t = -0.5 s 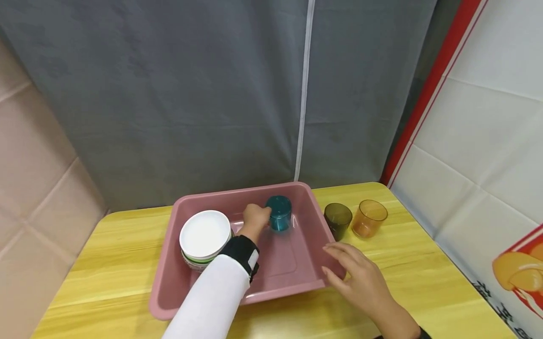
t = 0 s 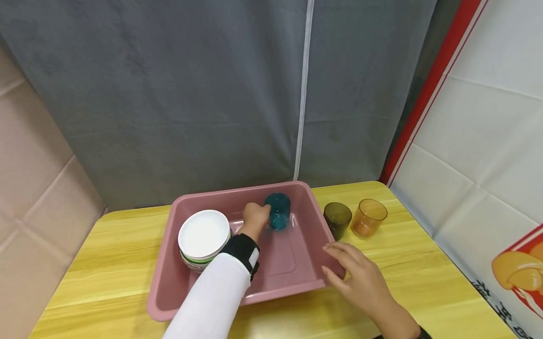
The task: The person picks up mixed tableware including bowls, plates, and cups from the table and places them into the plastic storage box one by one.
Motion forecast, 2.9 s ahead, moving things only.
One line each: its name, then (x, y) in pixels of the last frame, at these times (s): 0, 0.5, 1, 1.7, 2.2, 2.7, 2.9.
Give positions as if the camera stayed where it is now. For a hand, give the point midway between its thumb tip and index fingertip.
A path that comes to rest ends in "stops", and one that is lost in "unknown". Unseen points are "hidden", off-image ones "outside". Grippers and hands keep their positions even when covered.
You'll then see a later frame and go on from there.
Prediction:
left hand: (267, 211) (270, 210) (269, 210) (271, 203) (280, 199) (287, 211) (289, 216)
right hand: (325, 261) (326, 261) (326, 261) (333, 255) (346, 245) (362, 230) (365, 227)

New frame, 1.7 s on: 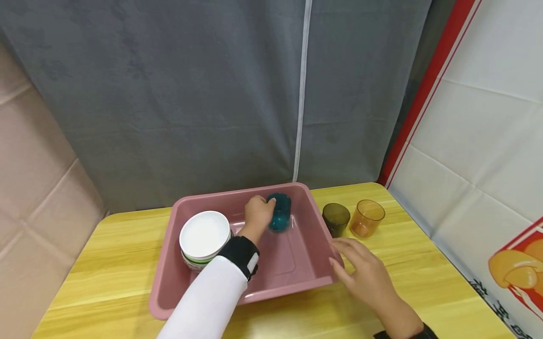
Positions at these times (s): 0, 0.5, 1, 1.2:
left hand: (270, 204) (279, 199) (287, 211) (288, 216)
right hand: (332, 254) (345, 244) (360, 229) (363, 227)

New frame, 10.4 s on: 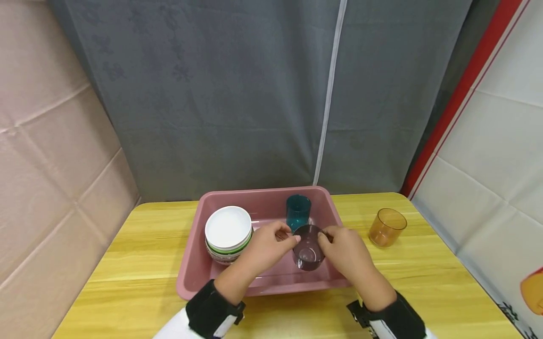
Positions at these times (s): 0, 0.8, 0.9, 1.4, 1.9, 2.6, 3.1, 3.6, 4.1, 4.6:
smoky gray translucent cup: (308, 247) (304, 250) (304, 251) (303, 251) (302, 251) (301, 247) (301, 245) (297, 240) (298, 238) (298, 235)
left hand: (296, 238) (294, 241) (294, 241) (294, 242) (291, 245) (288, 241) (288, 237) (284, 233) (283, 232) (284, 229)
right hand: (320, 240) (316, 244) (316, 244) (315, 245) (315, 245) (310, 237) (314, 231) (322, 233) (325, 241) (330, 247)

